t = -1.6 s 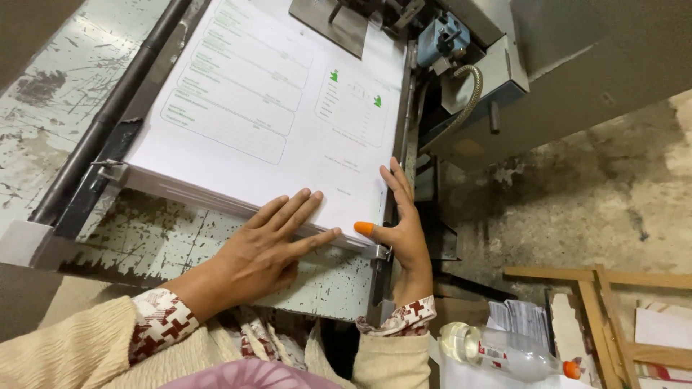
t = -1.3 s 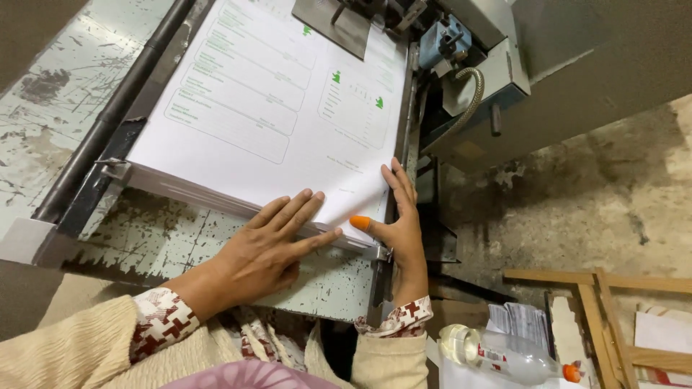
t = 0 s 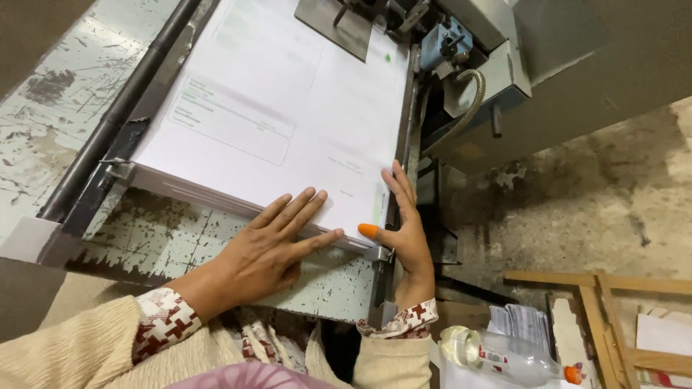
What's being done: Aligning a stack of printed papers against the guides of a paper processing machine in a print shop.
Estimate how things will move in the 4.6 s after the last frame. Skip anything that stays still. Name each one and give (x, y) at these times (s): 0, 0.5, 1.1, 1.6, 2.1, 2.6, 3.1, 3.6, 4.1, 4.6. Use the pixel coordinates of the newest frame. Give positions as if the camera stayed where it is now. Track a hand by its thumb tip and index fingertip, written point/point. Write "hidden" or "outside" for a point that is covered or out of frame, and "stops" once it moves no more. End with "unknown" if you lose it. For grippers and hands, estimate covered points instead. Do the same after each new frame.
stack of white sheets with green print: (285, 112) (287, 111) (310, 102) (326, 107) stops
left hand: (292, 263)/(342, 231) (293, 264)/(343, 230) (298, 263)/(351, 232) (309, 264)/(358, 236) stops
right hand: (352, 232)/(382, 172) (350, 226)/(383, 170) (359, 230)/(392, 172) (366, 223)/(396, 171) (368, 225)/(399, 172) (373, 231)/(399, 175) (373, 231)/(396, 175) (376, 229)/(398, 177) (365, 222)/(400, 171) (367, 225)/(399, 172)

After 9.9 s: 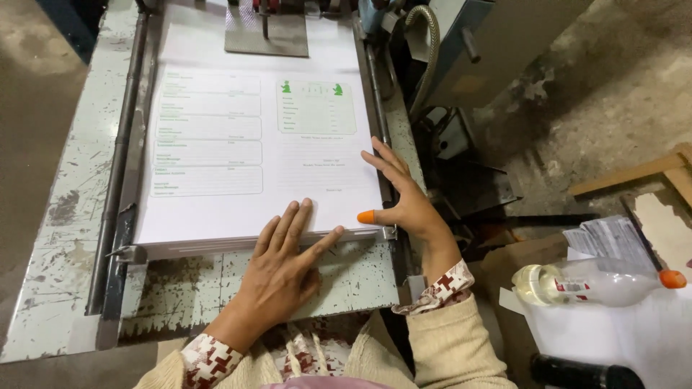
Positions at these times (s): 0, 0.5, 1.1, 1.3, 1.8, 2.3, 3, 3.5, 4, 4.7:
right hand: (358, 218)/(361, 155) (358, 217)/(360, 155) (359, 215)/(360, 157) (356, 214)/(362, 154) (360, 216)/(359, 158) (354, 211)/(360, 155) (357, 215)/(359, 162) (351, 210)/(360, 158) (353, 216)/(369, 149) (350, 215)/(385, 141)

